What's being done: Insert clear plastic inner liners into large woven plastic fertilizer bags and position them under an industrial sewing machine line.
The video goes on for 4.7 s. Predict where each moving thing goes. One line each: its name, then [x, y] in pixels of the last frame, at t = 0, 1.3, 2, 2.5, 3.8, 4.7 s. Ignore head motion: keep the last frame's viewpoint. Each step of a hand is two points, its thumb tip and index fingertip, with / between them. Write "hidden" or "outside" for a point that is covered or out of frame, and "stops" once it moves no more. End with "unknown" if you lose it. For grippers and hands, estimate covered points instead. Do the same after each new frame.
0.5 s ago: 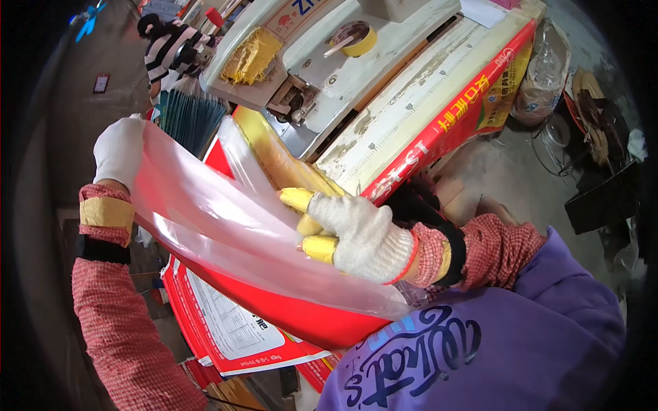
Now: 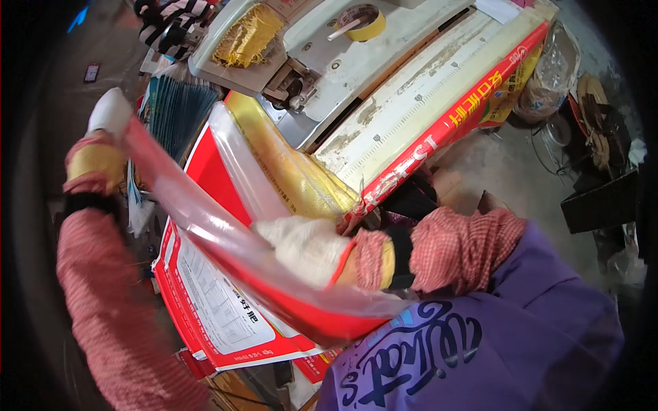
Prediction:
red woven fertilizer bag with clear liner: [252, 269] [314, 203] [255, 134] [253, 174] [277, 135] [221, 166]
left hand: [140, 97]/[138, 93] [254, 97]/[250, 94] [346, 213]/[376, 167] [277, 284]/[260, 274] [404, 250]/[395, 244] [350, 235]/[351, 225]
right hand: [276, 244]/[275, 234] [379, 188]/[376, 178] [310, 130]/[303, 125] [300, 135]/[303, 131] [157, 268]/[154, 267] [323, 141]/[322, 144]

